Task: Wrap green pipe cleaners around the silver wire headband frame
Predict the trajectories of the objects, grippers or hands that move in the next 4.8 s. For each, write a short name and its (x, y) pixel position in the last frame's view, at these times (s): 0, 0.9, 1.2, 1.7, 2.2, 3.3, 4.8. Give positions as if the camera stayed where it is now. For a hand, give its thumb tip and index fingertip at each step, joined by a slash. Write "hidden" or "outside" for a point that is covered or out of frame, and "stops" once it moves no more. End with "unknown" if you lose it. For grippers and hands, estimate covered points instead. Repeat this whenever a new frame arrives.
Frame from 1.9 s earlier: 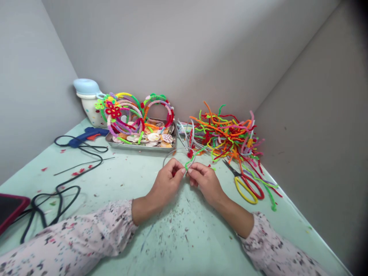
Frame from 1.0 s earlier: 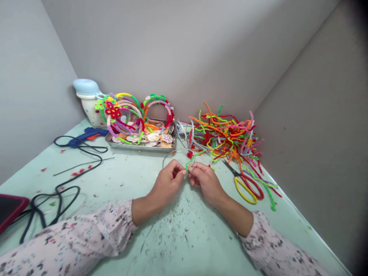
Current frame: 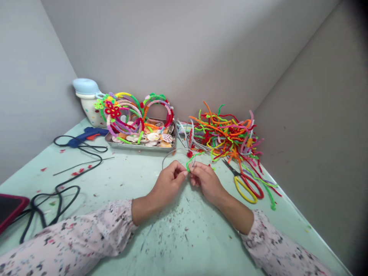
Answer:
silver wire headband frame: (179, 160) (180, 160) (179, 160) (180, 160) (181, 159) (195, 166) (180, 161)
left hand: (187, 172)/(185, 175) (188, 172)/(185, 175) (189, 173)/(186, 173) (188, 172)/(189, 173) (188, 172)/(189, 172) (197, 186)/(199, 187) (185, 170)/(185, 172)
right hand: (191, 169)/(191, 175) (191, 166)/(191, 173) (191, 167)/(191, 173) (196, 159)/(195, 165) (201, 157)/(199, 162) (197, 159)/(192, 161) (190, 167)/(188, 166)

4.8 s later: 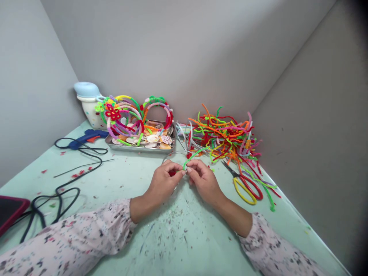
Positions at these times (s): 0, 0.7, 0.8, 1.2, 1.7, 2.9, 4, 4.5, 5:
green pipe cleaner: (193, 156) (194, 157) (195, 157) (195, 157) (196, 157) (199, 159) (203, 166) stops
right hand: (188, 168)/(187, 167) (189, 167)/(187, 167) (188, 168)/(187, 168) (188, 169)/(186, 168) (186, 168)/(186, 170) (186, 168)/(186, 170) (188, 168)/(187, 171) (192, 165)/(192, 172) (189, 165)/(188, 179)

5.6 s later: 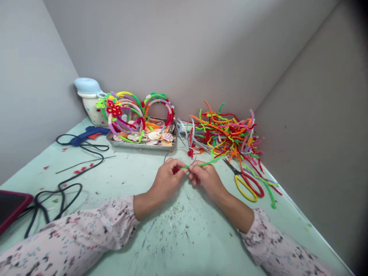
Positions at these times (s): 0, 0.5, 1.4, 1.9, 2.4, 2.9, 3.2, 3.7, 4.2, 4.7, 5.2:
green pipe cleaner: (205, 163) (205, 164) (205, 165) (206, 164) (205, 164) (205, 164) (205, 164) (205, 166) (203, 163) (202, 160) (198, 160)
left hand: (185, 170)/(187, 170) (186, 169)/(187, 170) (187, 169)/(187, 170) (187, 168)/(186, 170) (186, 166)/(185, 171) (185, 167)/(184, 170) (186, 166)/(184, 169) (187, 165)/(182, 172) (184, 164)/(180, 169) (183, 163)/(182, 164) (183, 163)/(183, 164)
right hand: (190, 166)/(191, 174) (191, 167)/(191, 174) (189, 167)/(191, 173) (191, 167)/(191, 174) (191, 168)/(191, 173) (189, 167)/(190, 173) (189, 168)/(190, 174) (188, 169)/(189, 175) (186, 165)/(187, 175) (194, 163)/(190, 164) (192, 164)/(189, 165)

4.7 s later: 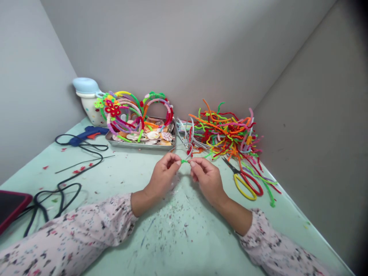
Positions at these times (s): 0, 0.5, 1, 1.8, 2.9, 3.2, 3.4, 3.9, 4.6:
green pipe cleaner: (200, 159) (196, 159) (191, 157) (188, 157) (188, 159) stops
left hand: (181, 161)/(180, 162) (182, 162)/(181, 162) (182, 161)/(182, 162) (183, 165)/(184, 166) (186, 168)/(187, 170) (186, 169)/(185, 170) (187, 169)/(185, 169) (187, 169)/(191, 166) (185, 173)/(187, 168)
right hand: (192, 162)/(189, 163) (190, 163)/(188, 163) (190, 163)/(188, 164) (188, 165)/(186, 169) (189, 162)/(188, 172) (189, 162)/(189, 172) (189, 163)/(190, 172) (188, 163)/(189, 172) (190, 162)/(191, 169)

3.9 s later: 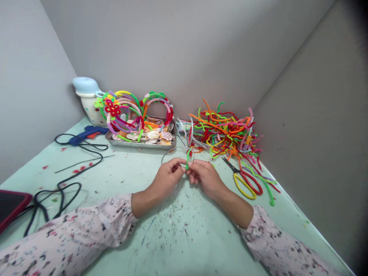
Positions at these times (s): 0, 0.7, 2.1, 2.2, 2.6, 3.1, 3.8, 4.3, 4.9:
green pipe cleaner: (188, 158) (188, 160) (193, 151) (193, 151) (193, 151) (192, 152) (192, 152) (193, 152) (197, 149)
left hand: (187, 168)/(191, 166) (185, 173)/(187, 168) (185, 171)/(189, 170) (185, 171)/(189, 173) (184, 171)/(189, 175) (183, 171)/(188, 171) (182, 169)/(187, 172) (180, 167)/(184, 167) (177, 161)/(172, 149)
right hand: (188, 162)/(189, 172) (190, 162)/(191, 169) (190, 163)/(188, 165) (191, 163)/(189, 166) (191, 162)/(190, 167) (189, 164)/(187, 168) (189, 164)/(188, 169) (187, 169)/(185, 164) (192, 161)/(190, 159)

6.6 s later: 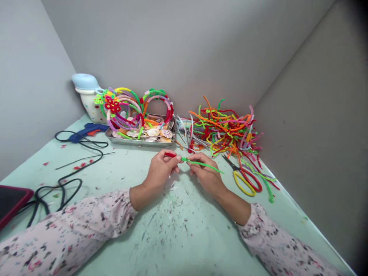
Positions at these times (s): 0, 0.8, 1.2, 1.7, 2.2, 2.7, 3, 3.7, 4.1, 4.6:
green pipe cleaner: (202, 165) (202, 172) (201, 176) (195, 178) (193, 176) (192, 175) stops

